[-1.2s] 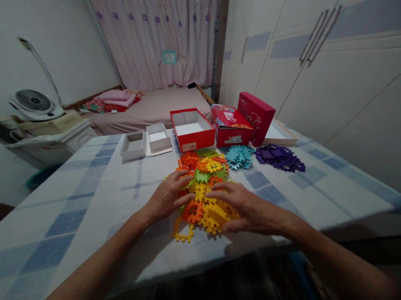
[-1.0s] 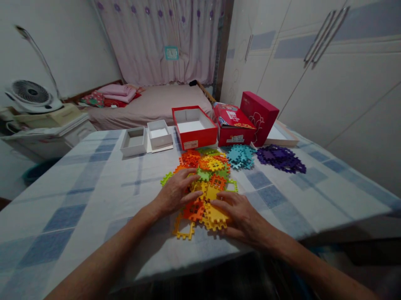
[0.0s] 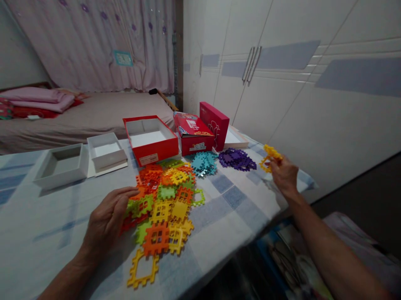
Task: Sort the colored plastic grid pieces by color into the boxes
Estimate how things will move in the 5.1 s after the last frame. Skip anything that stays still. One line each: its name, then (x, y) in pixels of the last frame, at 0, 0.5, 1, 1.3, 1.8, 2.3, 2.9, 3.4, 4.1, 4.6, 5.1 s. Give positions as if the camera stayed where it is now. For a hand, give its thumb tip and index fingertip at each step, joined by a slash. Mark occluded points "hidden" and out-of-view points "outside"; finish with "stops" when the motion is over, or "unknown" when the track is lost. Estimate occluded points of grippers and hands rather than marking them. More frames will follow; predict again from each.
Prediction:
bunch of yellow grid pieces: (271, 157) (263, 165) (268, 164) (266, 163) (270, 167) (270, 167) (270, 167) (270, 167) (270, 167) (270, 167) hidden
orange window grid piece: (157, 238) (157, 238) (157, 238) (157, 238) (157, 238) (156, 234) (134, 199) hidden hidden hidden hidden
stack of yellow grid pieces: (178, 234) (178, 234) (178, 234) (178, 234) (178, 234) (177, 224) (188, 205) (184, 205) (165, 214) (179, 203) (272, 165)
left hand: (127, 200)/(140, 195) (127, 199)/(140, 198) (127, 198)/(139, 199) (129, 197)/(141, 198) (148, 211)/(153, 205) (166, 248)/(167, 221) (132, 199)/(128, 186) (161, 221)/(162, 208) (150, 213)/(154, 208) (144, 210)/(149, 201) (141, 205)/(145, 199)
right hand: (270, 157)/(271, 156) (267, 169)/(266, 161) (264, 162)/(264, 158) (267, 166)/(270, 163) (202, 231)/(192, 208) (181, 236)/(173, 224) (196, 197)/(195, 202) (187, 211)/(189, 199) (166, 224)/(169, 212) (185, 209)/(183, 192) (271, 164)/(274, 161)

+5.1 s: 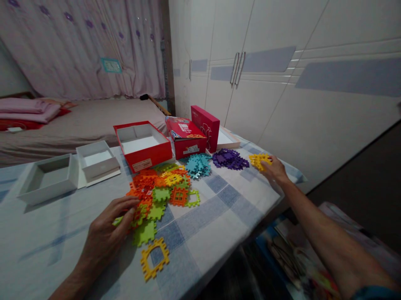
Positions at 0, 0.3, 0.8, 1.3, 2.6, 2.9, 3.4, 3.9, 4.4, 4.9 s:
yellow arch frame piece: (155, 257) (155, 257) (147, 263) (161, 235) (163, 196) (170, 184) (253, 146) hidden hidden hidden
left hand: (134, 211)/(139, 206) (131, 209)/(138, 205) (136, 209)/(141, 200) (146, 212)/(151, 198) (158, 218)/(157, 199) (159, 221)/(162, 206) (161, 221)/(163, 205) (160, 223)/(164, 206) (155, 219)/(161, 214) (157, 190)/(162, 185)
right hand: (261, 161)/(264, 158) (260, 161)/(268, 155) (155, 284)/(144, 253) (173, 225)/(167, 228) (173, 202)/(159, 191) (179, 192)/(168, 182) (257, 146)/(255, 147) (256, 151)/(256, 149) (173, 186)/(165, 175) (168, 195)/(166, 194)

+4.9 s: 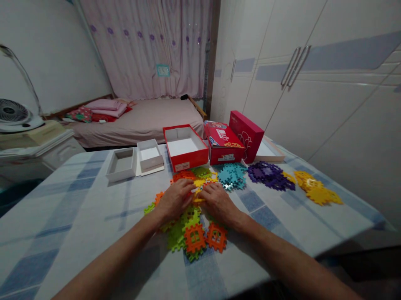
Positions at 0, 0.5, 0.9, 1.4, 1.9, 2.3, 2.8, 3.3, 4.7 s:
bunch of yellow frame pieces: (202, 185) (221, 178) (212, 182) (210, 183) (200, 182) (199, 187) (205, 210) (201, 211) hidden
left hand: (194, 194)/(198, 190) (202, 188)/(201, 185) (197, 191)/(196, 191) (188, 197)/(186, 197) (185, 193)/(183, 189) (181, 207)/(181, 196) (185, 210)/(186, 200) (187, 210)/(187, 199) (180, 189)/(183, 187)
right hand: (202, 201)/(199, 199) (227, 179)/(220, 177) (214, 178)/(209, 175) (212, 181)/(207, 177) (202, 182)/(204, 179) (201, 184)/(202, 179) (210, 201)/(211, 202) (208, 203)/(207, 198) unknown

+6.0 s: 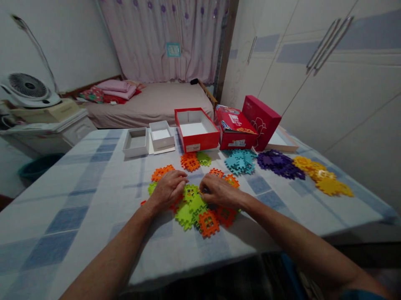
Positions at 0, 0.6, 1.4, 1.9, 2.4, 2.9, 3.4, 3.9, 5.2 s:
yellow grid piece: hidden (193, 198) (317, 166) hidden hidden hidden hidden hidden hidden
green window grid piece: (192, 194) (182, 182) (184, 185) (194, 189) (194, 189) (194, 189) (194, 189) (194, 189) hidden
bunch of orange grid pieces: (162, 173) (162, 173) (162, 173) (165, 173) (180, 175) (180, 173) (184, 176) stops
pair of orange grid pieces: (224, 178) (224, 178) (224, 178) (224, 178) (217, 175) (212, 173) (193, 166) (193, 172) hidden
small bunch of green grid pieces: (204, 158) (204, 158) (204, 158) (204, 158) (204, 158) (204, 158) (203, 157) (203, 155) (199, 187)
left hand: (185, 183)/(190, 184) (181, 178)/(175, 182) (186, 181)/(186, 180) (166, 172)/(163, 167) (181, 181)/(179, 171) (183, 176)/(179, 167) (174, 168)/(175, 166) (184, 181)/(180, 167) (182, 180)/(184, 175)
right hand: (204, 196)/(200, 191) (198, 192)/(198, 192) (324, 161)/(323, 160) (255, 169)/(254, 161) (219, 183)/(220, 174) (212, 176)/(210, 167) (193, 165)/(194, 156) (199, 160)/(207, 157) (203, 189)/(205, 185)

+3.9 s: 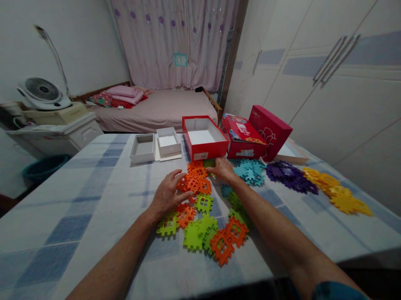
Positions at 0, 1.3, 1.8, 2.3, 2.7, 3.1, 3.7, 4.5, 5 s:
small bunch of green grid pieces: (210, 164) (209, 200) (213, 197) (306, 205) (313, 215) stops
bunch of green grid pieces: (249, 215) (249, 215) (249, 215) (249, 215) (249, 215) (244, 207) (248, 219) (242, 214) (289, 205)
orange window grid piece: (236, 232) (236, 232) (236, 232) (236, 232) (236, 232) (239, 226) (225, 212) (215, 198) (217, 198)
left hand: (191, 192)/(187, 175) (190, 190)/(192, 185) (192, 193)/(193, 189) (189, 190)/(192, 187) (201, 201)/(203, 192) (232, 259)/(242, 234) (224, 213)/(224, 208) (213, 205)/(215, 198) (212, 204)/(213, 199)
right hand: (206, 169)/(214, 166) (212, 201)/(213, 197) (216, 200)/(217, 190) (306, 203)/(313, 193) (251, 210)/(252, 191) (236, 207)/(242, 194) (248, 201)/(247, 204) (239, 218)/(238, 199) (290, 200)/(292, 191)

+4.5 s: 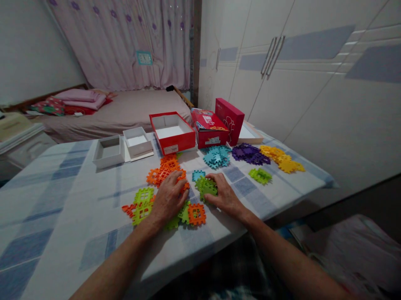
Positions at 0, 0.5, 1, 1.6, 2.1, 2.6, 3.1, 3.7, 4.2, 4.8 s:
bunch of green grid pieces: (206, 187) (247, 175) (243, 177) (248, 180) stops
orange window grid piece: (182, 180) (182, 179) (176, 189) stops
orange window grid piece: (197, 214) (197, 214) (197, 214) (197, 214) (191, 212) (208, 202) (178, 177) stops
bunch of solid green grid pieces: (174, 215) (174, 215) (174, 215) (174, 215) (174, 215) (174, 215) (174, 215) (189, 212) (196, 204) (180, 212)
bunch of green window pieces: (143, 206) (143, 206) (143, 206) (138, 204) (138, 204) (145, 206) (146, 206) (139, 221) (140, 227) (132, 222)
left hand: (186, 189)/(187, 183) (184, 188)/(185, 184) (143, 194)/(142, 188) (149, 208)/(143, 197) (148, 207)/(146, 197) (158, 217)/(156, 200) (156, 218)/(155, 203) (155, 229)/(155, 210) (157, 232)/(152, 206) (155, 224)/(147, 202)
right hand: (209, 194)/(206, 179) (248, 171)/(250, 164) (233, 179)/(230, 173) (202, 173)/(201, 165) (186, 223)/(180, 195) (210, 209)/(202, 192) (184, 174)/(185, 155) (204, 199)/(200, 190) (199, 209)/(194, 191) (186, 218)/(181, 200)

